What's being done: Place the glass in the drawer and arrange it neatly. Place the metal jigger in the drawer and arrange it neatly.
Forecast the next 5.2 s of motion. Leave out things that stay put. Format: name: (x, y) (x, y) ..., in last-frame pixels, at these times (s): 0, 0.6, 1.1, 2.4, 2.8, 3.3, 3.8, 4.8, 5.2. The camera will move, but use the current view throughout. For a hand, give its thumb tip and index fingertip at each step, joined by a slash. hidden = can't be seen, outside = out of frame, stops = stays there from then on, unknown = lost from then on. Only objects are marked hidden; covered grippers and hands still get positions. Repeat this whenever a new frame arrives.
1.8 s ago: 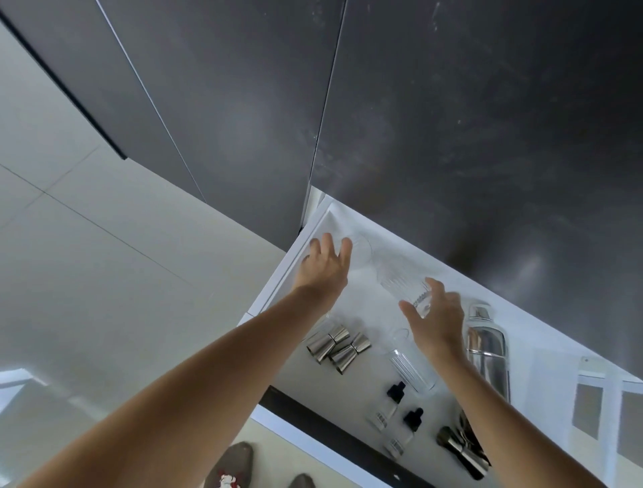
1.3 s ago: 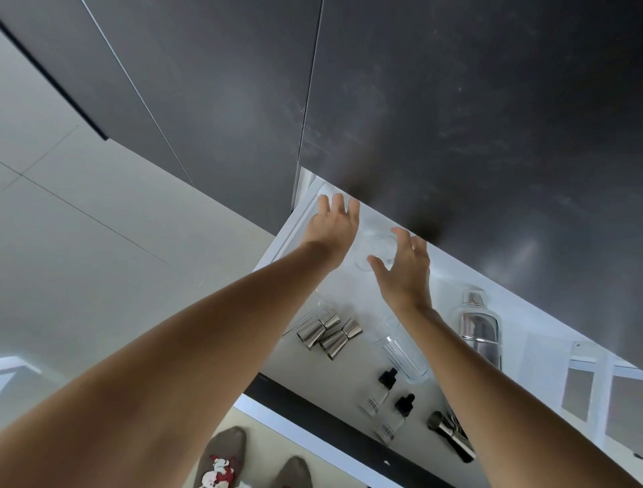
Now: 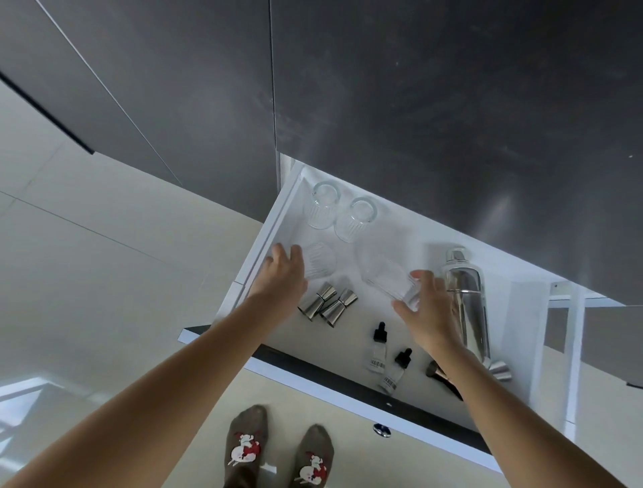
clear ribbed glass: (311, 262) (306, 236) (316, 235) stops
clear ribbed glass with label: (396, 283) (349, 252) (354, 248) stops
steel jigger: (318, 301) (318, 301) (318, 301) (305, 276) stops
steel jigger: (442, 377) (442, 377) (442, 377) (442, 377) (442, 377) (442, 377) (428, 377) (287, 313) (290, 311)
steel jigger: (497, 372) (497, 372) (497, 372) (497, 372) (495, 374) (492, 377) (481, 404) (338, 331) (320, 327)
left hand: (303, 275)/(296, 250) (314, 241)/(310, 215) (312, 254)/(301, 223) (293, 294)/(298, 260) (411, 363)/(422, 346) (438, 386)/(432, 354) (418, 383)/(417, 363) (300, 328)/(288, 310) (297, 324)/(287, 303)
right hand: (394, 302)/(409, 276) (353, 261)/(355, 231) (364, 275)/(378, 242) (339, 310)/(350, 292) (510, 349)/(502, 341) (507, 391)/(486, 365) (492, 402)/(487, 393) (329, 347)/(339, 335) (315, 341)/(317, 321)

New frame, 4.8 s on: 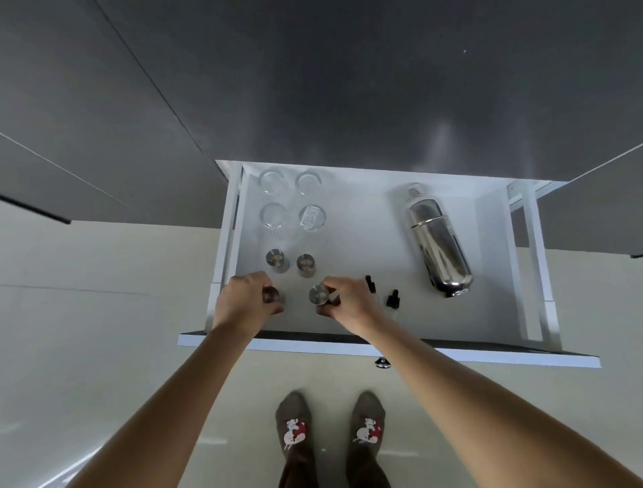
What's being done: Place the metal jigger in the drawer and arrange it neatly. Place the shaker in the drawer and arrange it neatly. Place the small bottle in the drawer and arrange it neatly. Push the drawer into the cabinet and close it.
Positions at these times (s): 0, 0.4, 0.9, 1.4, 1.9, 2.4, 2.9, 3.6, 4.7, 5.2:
steel jigger: (270, 295) (274, 293) (286, 287) stops
steel jigger: (320, 295) (306, 298) (317, 291) stops
steel cocktail shaker: (439, 242) (439, 242) (434, 233) (475, 257) (533, 274) (533, 260) stops
small dropper bottle with black cap: (372, 289) (372, 289) (372, 289) (372, 289) (372, 289) (376, 294) (359, 250) (356, 225) (362, 188) hidden
small dropper bottle with black cap: (392, 305) (392, 305) (392, 305) (392, 305) (392, 305) (392, 305) (388, 258) (377, 227) (377, 227) hidden
white drawer with dark front: (377, 260) (377, 260) (377, 260) (377, 260) (377, 260) (377, 260) (377, 260) (377, 260) (390, 236) (390, 206)
left hand: (285, 303)/(270, 292) (284, 302)/(269, 287) (387, 251)/(377, 225) (445, 273)/(441, 236) (470, 308)/(478, 268) (381, 292)/(357, 275) (364, 253)/(356, 248) (355, 232)/(344, 210) (322, 292)/(265, 270) (325, 223)/(270, 213)
right hand: (318, 311)/(323, 299) (307, 311)/(304, 294) (437, 234)/(443, 215) (461, 263)/(474, 237) (491, 307)/(508, 266) (401, 298)/(413, 306) (384, 254)/(390, 265) (380, 236)/(391, 218) (427, 307)/(493, 293) (427, 237)/(498, 237)

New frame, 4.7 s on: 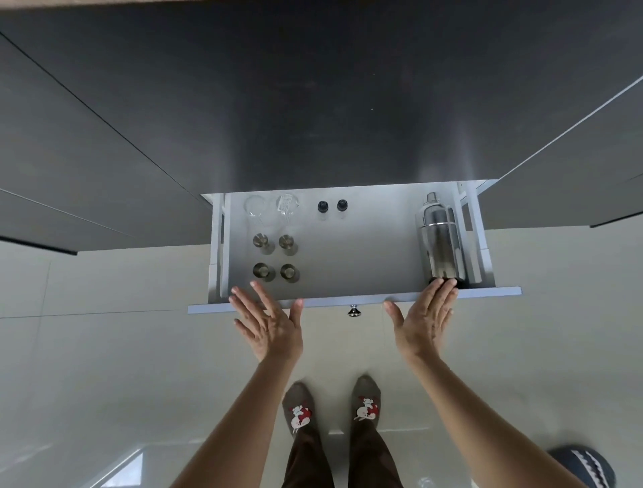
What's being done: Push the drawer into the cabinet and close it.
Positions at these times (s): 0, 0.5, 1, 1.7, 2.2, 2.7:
white drawer with dark front: (350, 244) (348, 219) (347, 202) (345, 195) stops
left hand: (297, 298)/(251, 284) (296, 239)/(249, 236) (293, 203)/(241, 213) (294, 210)/(248, 196) stops
right hand: (386, 299)/(440, 282) (382, 241)/(441, 235) (380, 204)/(438, 207) (374, 208)/(429, 191) (372, 204)/(426, 188) (374, 206)/(426, 186)

